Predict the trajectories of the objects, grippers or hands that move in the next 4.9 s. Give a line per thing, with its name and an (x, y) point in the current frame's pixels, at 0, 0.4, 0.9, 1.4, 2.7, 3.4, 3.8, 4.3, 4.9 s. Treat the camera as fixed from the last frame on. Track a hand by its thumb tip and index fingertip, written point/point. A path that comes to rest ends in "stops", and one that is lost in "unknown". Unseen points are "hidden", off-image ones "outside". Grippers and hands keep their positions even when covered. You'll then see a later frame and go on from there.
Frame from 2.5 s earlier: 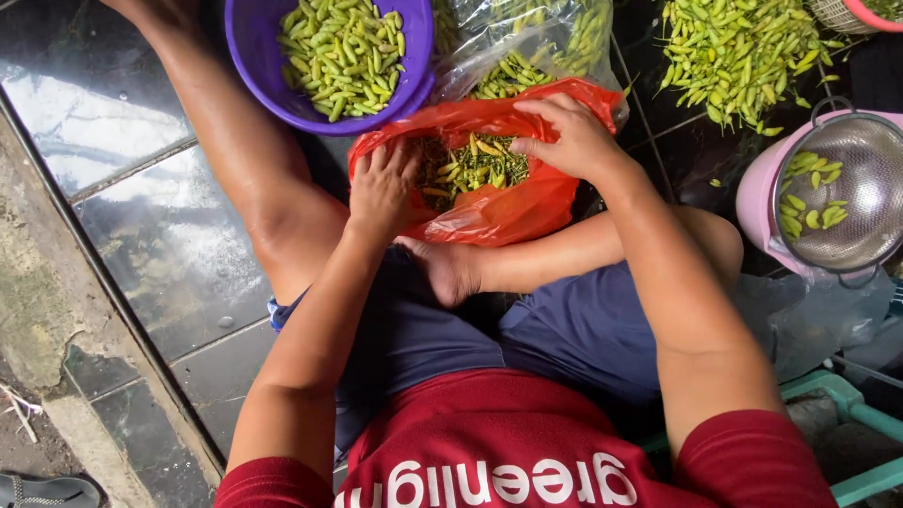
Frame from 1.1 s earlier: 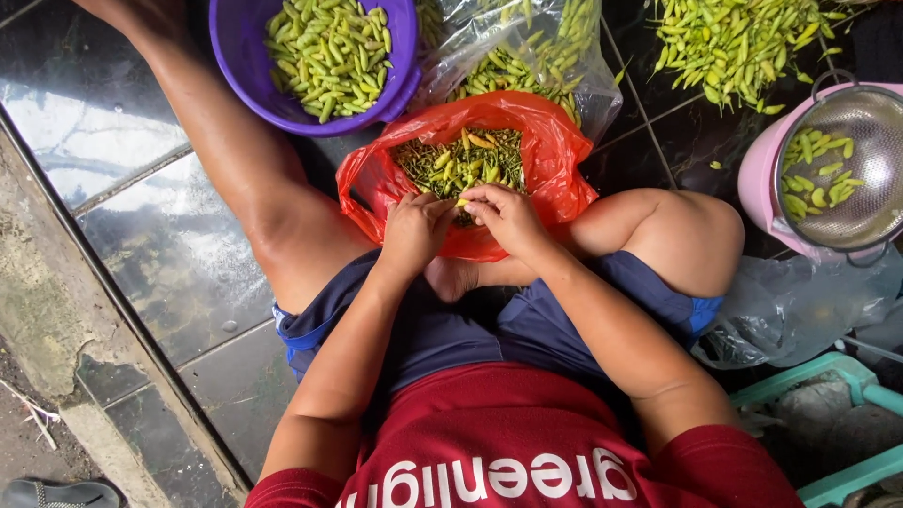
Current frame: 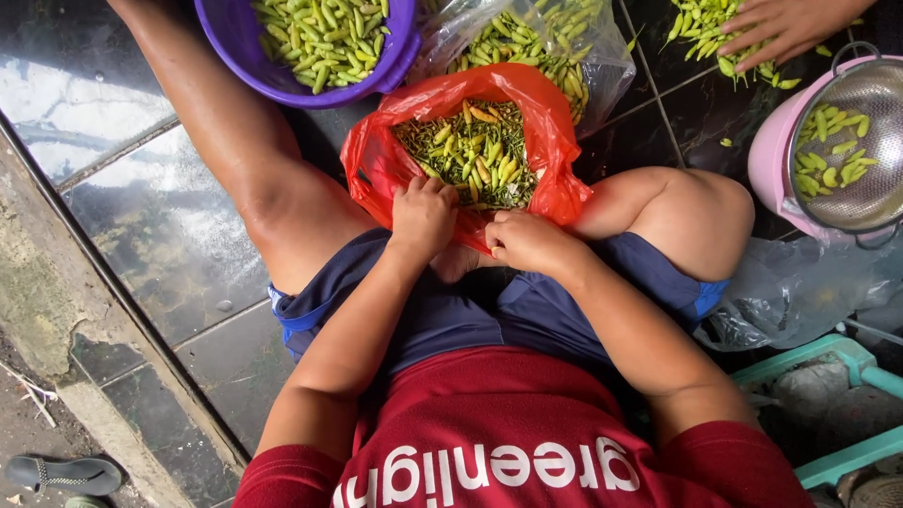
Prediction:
handful of green chilies: (503, 189) (517, 190) (489, 185) (484, 187) (482, 177) (481, 180) (512, 154) (510, 176) (495, 178)
left hand: (455, 211)/(449, 202) (489, 204)/(489, 203) (469, 176)/(467, 180) (467, 175)/(468, 185) (480, 188)/(471, 171) (469, 190)/(470, 194) (465, 194)/(458, 185) (477, 184)/(471, 179) (457, 169)/(457, 179)
right hand: (494, 253)/(499, 249) (516, 205)/(506, 185) (476, 190)/(478, 176) (476, 193)/(476, 181) (487, 176)/(482, 168) (491, 169)/(487, 166) (526, 142)/(521, 141) (509, 157)/(506, 151) (477, 180)/(477, 163)

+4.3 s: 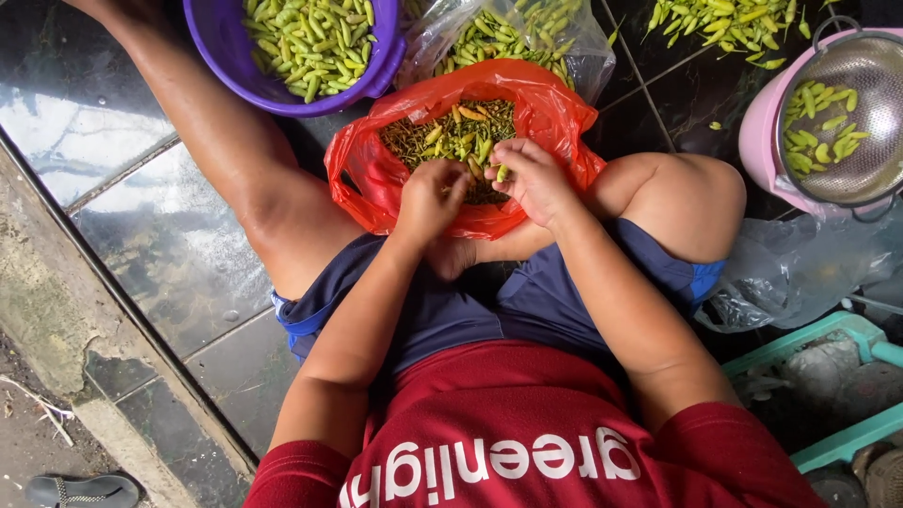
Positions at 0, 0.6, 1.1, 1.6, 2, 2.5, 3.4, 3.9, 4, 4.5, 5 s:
handful of green chilies: (502, 171) (487, 173) (491, 162) (498, 181) (483, 178) (486, 178) (496, 186) (485, 183) (487, 191) (493, 182) (494, 179)
left hand: (470, 181)/(464, 175) (450, 167)/(450, 176) (438, 180)/(439, 176) (453, 184)/(445, 181) (454, 168)/(455, 175) (449, 169)/(453, 180) (439, 170)/(443, 168) (455, 175)/(458, 179) (456, 175)/(459, 179) (452, 173)/(455, 179) (463, 182)/(462, 182)
right hand: (501, 152)/(498, 146) (469, 176)/(468, 159) (496, 157)/(487, 138) (497, 149)/(484, 157) (463, 187)/(466, 169) (463, 186)/(462, 173) (471, 184)/(472, 173) (470, 179)/(469, 173) (470, 179)/(467, 172) (490, 155)/(483, 158) (472, 175)/(472, 168)

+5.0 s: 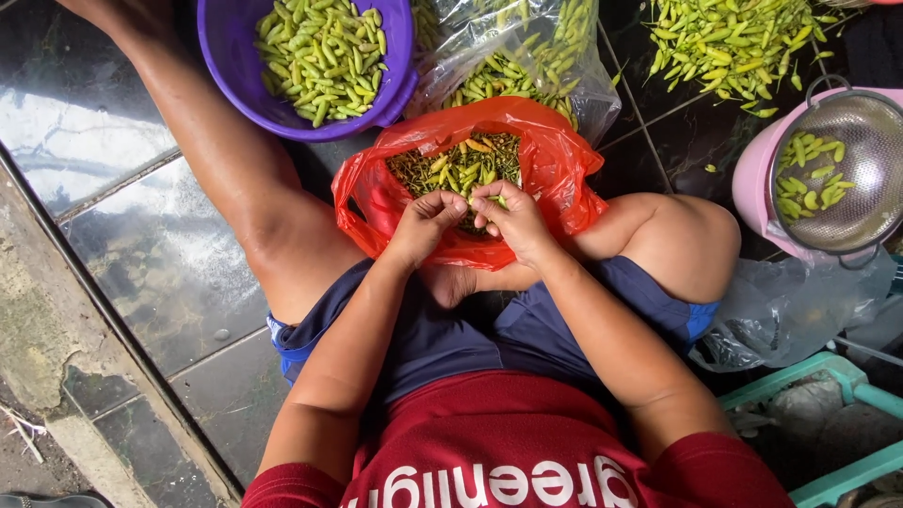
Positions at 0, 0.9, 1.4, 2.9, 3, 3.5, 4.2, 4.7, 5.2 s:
left hand: (465, 206)/(465, 206) (435, 174)/(430, 166) (463, 191)/(458, 183) (437, 185)/(428, 173) (435, 184)/(427, 177) (449, 193)/(452, 191) (470, 221)/(464, 217) (456, 197)/(455, 205) (458, 199)/(458, 208)
right hand: (475, 200)/(474, 193) (496, 186)/(496, 179) (482, 188)/(482, 180) (504, 175)/(506, 180) (497, 185)/(499, 179) (474, 196)/(474, 187) (469, 213)/(468, 198) (470, 214)/(470, 197) (480, 202)/(476, 197)

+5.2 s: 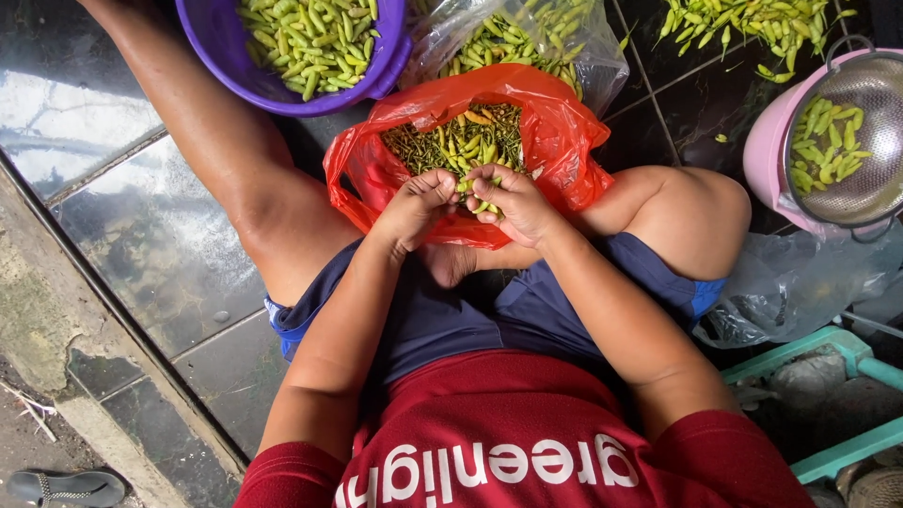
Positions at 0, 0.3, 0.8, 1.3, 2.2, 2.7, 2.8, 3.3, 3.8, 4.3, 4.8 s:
handful of green chilies: (484, 195) (487, 197) (521, 175) (510, 184) (493, 192) (506, 184) (520, 170) (522, 174) (495, 188) (505, 179) (515, 175)
left hand: (454, 179)/(454, 189) (459, 183)/(459, 194) (451, 150)/(447, 149) (463, 154)/(455, 156) (469, 186)/(472, 191) (464, 176)/(462, 179) (455, 172)/(450, 162) (469, 166)/(463, 162) (460, 164)/(460, 169) (444, 153)/(445, 160) (471, 168)/(462, 161)
right hand: (476, 182)/(472, 177) (479, 179)/(473, 176) (527, 148)/(517, 143) (499, 156)/(502, 150) (479, 172)/(478, 170) (503, 148)/(497, 154) (523, 131)/(515, 140) (522, 134)/(508, 146) (479, 164)/(477, 162) (496, 150)/(494, 152) (524, 127)/(506, 149)

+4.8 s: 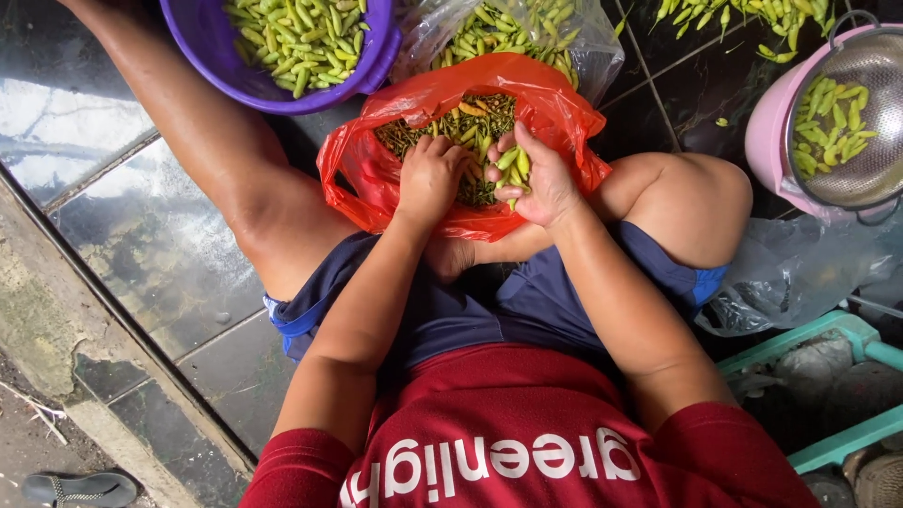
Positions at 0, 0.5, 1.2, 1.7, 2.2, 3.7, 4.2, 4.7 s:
handful of green chilies: (514, 169) (492, 188) (498, 184) (514, 167) (513, 173) (494, 182) hidden hidden
left hand: (470, 163)/(461, 156) (459, 155)/(459, 158) (457, 165)/(458, 174) (466, 167)/(470, 159) (476, 184)/(459, 182) (446, 156)/(445, 160) (431, 152)/(430, 154) (459, 178)/(454, 169)
right hand: (522, 120)/(504, 143) (469, 164)/(473, 160) (492, 145)/(490, 153) (528, 117)/(504, 140) (519, 132)/(502, 146) (487, 148)/(480, 159) outside (513, 138)/(509, 123)

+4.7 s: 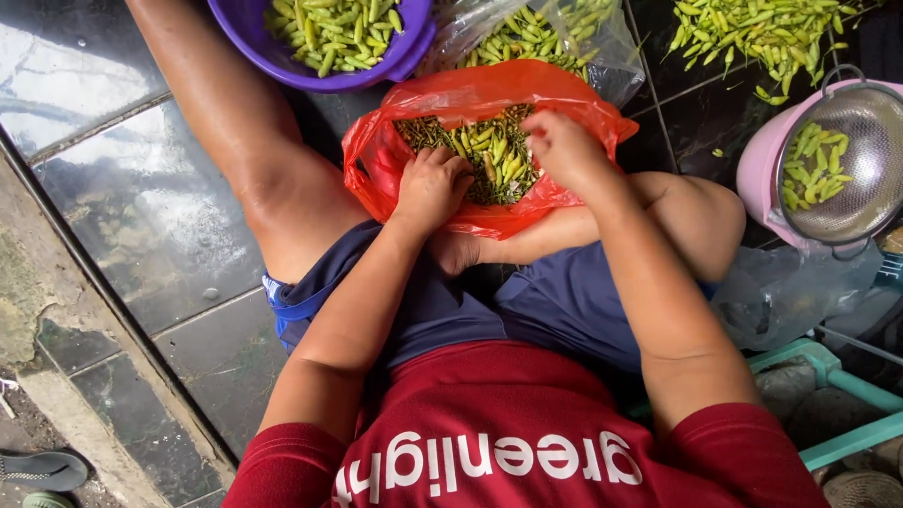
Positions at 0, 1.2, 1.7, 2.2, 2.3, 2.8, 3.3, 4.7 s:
small bunch of green chilies: hidden (489, 159) (491, 156) (506, 153) (499, 151) (478, 169) (472, 170) (482, 171)
left hand: (470, 181)/(465, 172) (479, 172)/(483, 180) (482, 179)/(483, 181) (472, 187)/(469, 178) (473, 185)/(469, 178) (470, 163)/(465, 165) stops
right hand: (528, 147)/(525, 132) (490, 160)/(487, 150) (494, 151)/(488, 138) (494, 153)/(506, 150) (493, 153)/(507, 146) (475, 181)/(483, 168) (474, 181)/(478, 169) (479, 178)/(485, 167)

